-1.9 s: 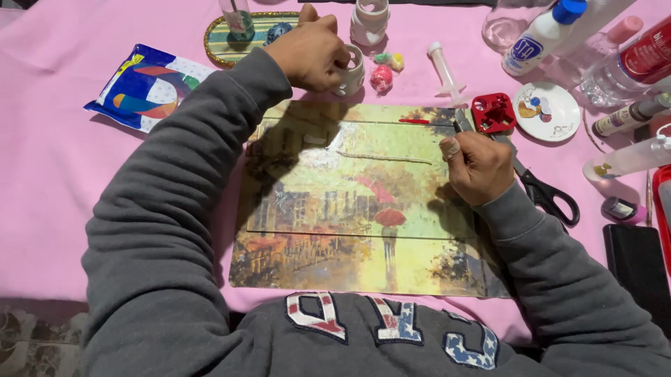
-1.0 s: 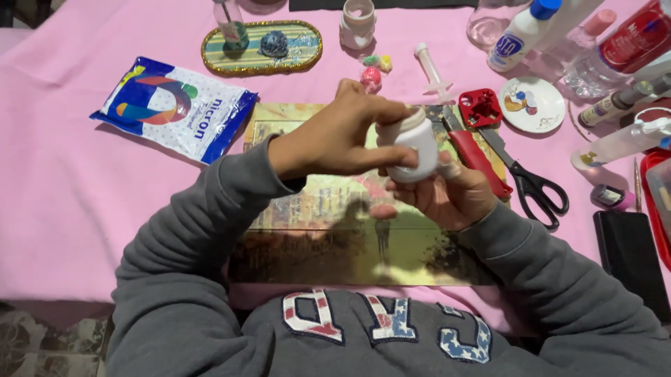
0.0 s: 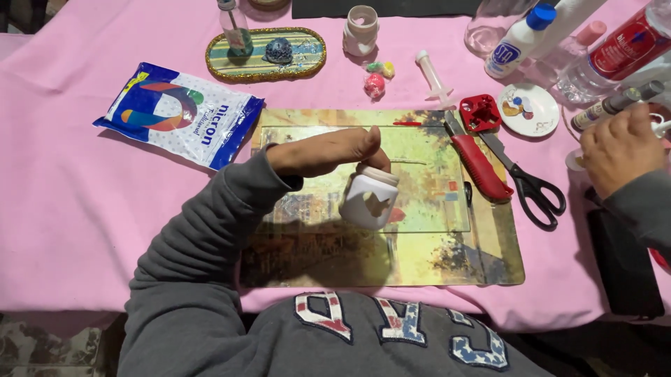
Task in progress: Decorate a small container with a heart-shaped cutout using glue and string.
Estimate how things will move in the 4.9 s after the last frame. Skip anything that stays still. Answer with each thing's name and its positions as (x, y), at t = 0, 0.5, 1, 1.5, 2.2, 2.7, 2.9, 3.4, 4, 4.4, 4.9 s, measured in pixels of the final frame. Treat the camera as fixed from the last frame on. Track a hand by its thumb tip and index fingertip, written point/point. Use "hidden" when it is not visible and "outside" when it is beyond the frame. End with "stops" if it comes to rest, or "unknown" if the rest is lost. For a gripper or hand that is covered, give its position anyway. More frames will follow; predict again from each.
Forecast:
white jar with heart cutout: (369, 198) (387, 163) (391, 191) (387, 198) (393, 206) stops
clear glue bottle with nozzle: (579, 160) (613, 68) (577, 210) (554, 191) (546, 206) (542, 213) (554, 209) (545, 227) (540, 227) (538, 227) (533, 233)
left hand: (375, 134)/(379, 192) (365, 125)/(402, 154) (374, 141)/(395, 185) (374, 150)/(365, 200) (379, 155)/(391, 203) (381, 155)/(392, 205) (377, 156)/(395, 204) (375, 154)/(397, 199) (379, 157)/(366, 203) stops
right hand: (599, 142)/(605, 132) (583, 114)/(631, 46) (633, 181)/(596, 181) (582, 135)/(543, 170) (579, 183)/(500, 192) (576, 190)/(496, 197) (544, 219)/(545, 178) (564, 221)/(503, 208) (577, 227)/(491, 209) (569, 211)/(490, 211) (569, 242)/(484, 213)

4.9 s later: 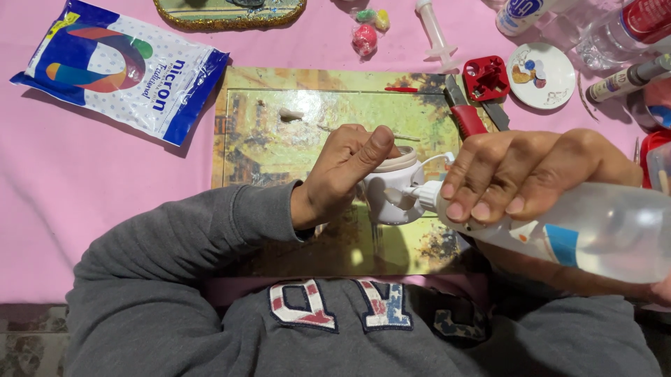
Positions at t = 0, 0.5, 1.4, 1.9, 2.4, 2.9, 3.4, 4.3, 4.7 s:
clear glue bottle with nozzle: (558, 225) (561, 220) (574, 191) (562, 208) (558, 209) (555, 210) (559, 204) (590, 179) (568, 190)
left hand: (390, 133)/(365, 185) (391, 135)/(362, 183) (389, 135)/(382, 192) (391, 132)/(362, 183) (391, 133)/(361, 182) (393, 133)/(367, 186) (391, 133)/(375, 189) (386, 132)/(399, 187) (387, 134)/(405, 190)
right hand: (635, 257)/(519, 209) (626, 229)/(521, 209) (565, 233)/(579, 167) (649, 206)/(519, 196) (640, 222)/(515, 195) (663, 250)/(512, 196) (658, 216)/(515, 189) (611, 245)/(609, 145) (624, 191)/(552, 166)

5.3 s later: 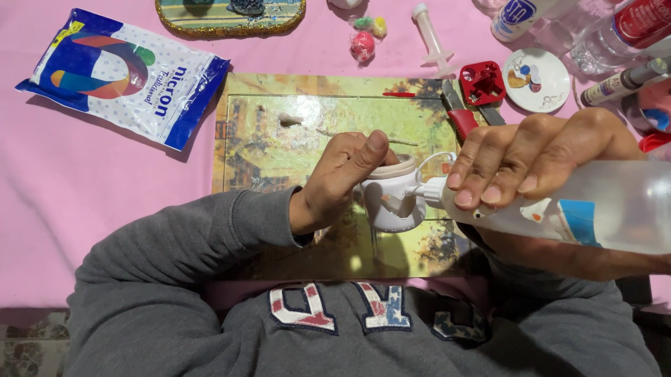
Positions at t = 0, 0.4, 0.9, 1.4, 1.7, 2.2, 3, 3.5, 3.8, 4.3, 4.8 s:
clear glue bottle with nozzle: (559, 205) (557, 206) (563, 198) (562, 204) (562, 203) (556, 208) (567, 203) (567, 200) (562, 208) (555, 222) (560, 206)
left hand: (384, 136)/(396, 192) (384, 137)/(398, 191) (383, 136)/(405, 186) (383, 137)/(405, 191) (384, 138)/(404, 192) (385, 138)/(392, 195) (375, 131)/(393, 183) (372, 129)/(393, 179) (370, 125)/(393, 181) stops
right hand: (654, 178)/(521, 190) (653, 171)/(522, 193) (653, 204)/(532, 181) outside/(523, 190) outside/(522, 192) (653, 204)/(518, 195) outside/(530, 187) outside/(529, 186) (669, 167)/(526, 206) (638, 211)/(526, 212) (648, 168)/(526, 198)

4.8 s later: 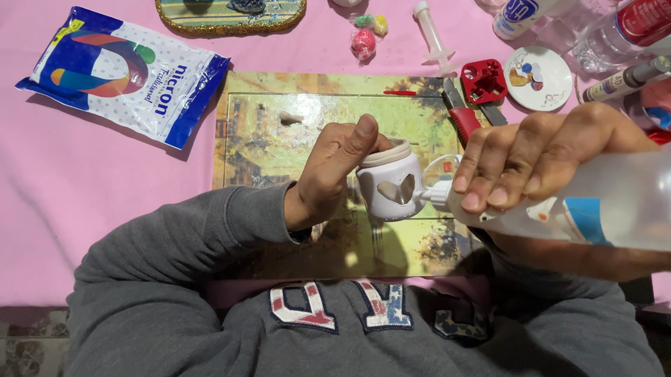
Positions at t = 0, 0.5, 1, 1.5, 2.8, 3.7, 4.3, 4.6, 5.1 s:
clear glue bottle with nozzle: (561, 205) (551, 214) (558, 205) (550, 202) (548, 203) (540, 208) (535, 213) (529, 208) (526, 204)
left hand: (370, 120)/(396, 177) (374, 119)/(373, 187) (376, 114)/(383, 184) (382, 119)/(365, 184) (379, 117)/(354, 176) (384, 120)/(352, 175) (391, 123)/(361, 184) (396, 131)/(354, 179) (399, 134)/(354, 179)
right hand: (650, 166)/(527, 197) (640, 206)/(515, 203) (611, 171)/(522, 201) (654, 175)/(506, 196) (589, 178)/(511, 186) (636, 221)/(497, 199) (633, 236)/(488, 202) (632, 259)/(475, 207) (593, 210)/(476, 200)

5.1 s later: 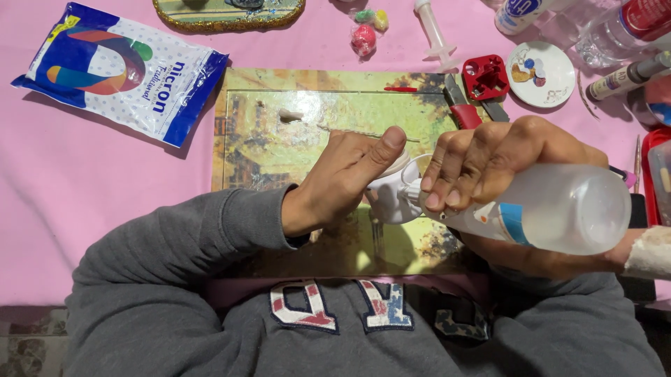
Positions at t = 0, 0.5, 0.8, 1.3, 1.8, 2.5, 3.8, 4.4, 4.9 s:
white jar with heart cutout: (394, 191) (396, 191) (394, 187) (388, 184) (386, 185) (382, 166) (359, 125) (366, 142) (380, 166)
clear glue bottle with nozzle: (526, 207) (541, 193) (549, 190) (634, 165) (626, 153) (635, 139) (611, 148) stops
thin white clay string: (406, 147) (406, 147) (406, 147) (406, 147) (406, 147) (406, 147) (406, 147) (415, 175) (424, 203)
left hand: (399, 134)/(354, 179) (399, 134)/(357, 182) (394, 131)/(354, 183) (364, 111)/(387, 186) (358, 95)/(386, 178) (341, 90)/(390, 153) (294, 69)/(361, 117) (328, 76)/(376, 133) (399, 147)/(374, 167)
right hand: (595, 214)/(476, 201) (614, 210)/(488, 189) (650, 231)/(501, 172) outside outside/(639, 99) (563, 138)/(571, 134) (392, 180)/(385, 168) (329, 127)/(323, 108) (448, 198)/(434, 188)

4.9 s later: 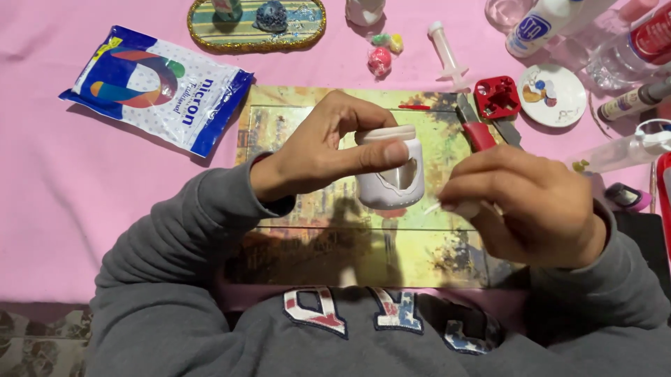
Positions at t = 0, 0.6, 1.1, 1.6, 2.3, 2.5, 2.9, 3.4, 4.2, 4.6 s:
thin white clay string: (433, 207) (427, 204) (419, 205) (418, 203) (426, 194) (426, 193) (423, 190) (427, 188) (423, 182) (420, 182)
left hand: (407, 151)/(385, 172) (405, 206)/(394, 171) (413, 212)/(384, 171) (410, 215)/(387, 173) stops
right hand: (456, 201)/(443, 192) (448, 201)/(439, 186) (444, 201)/(429, 189) (429, 209)/(429, 191) (446, 203)/(447, 187) (437, 196)/(445, 182) (430, 194)/(436, 180) (440, 191)/(449, 161) (444, 192)/(447, 168) (434, 191)/(444, 169)

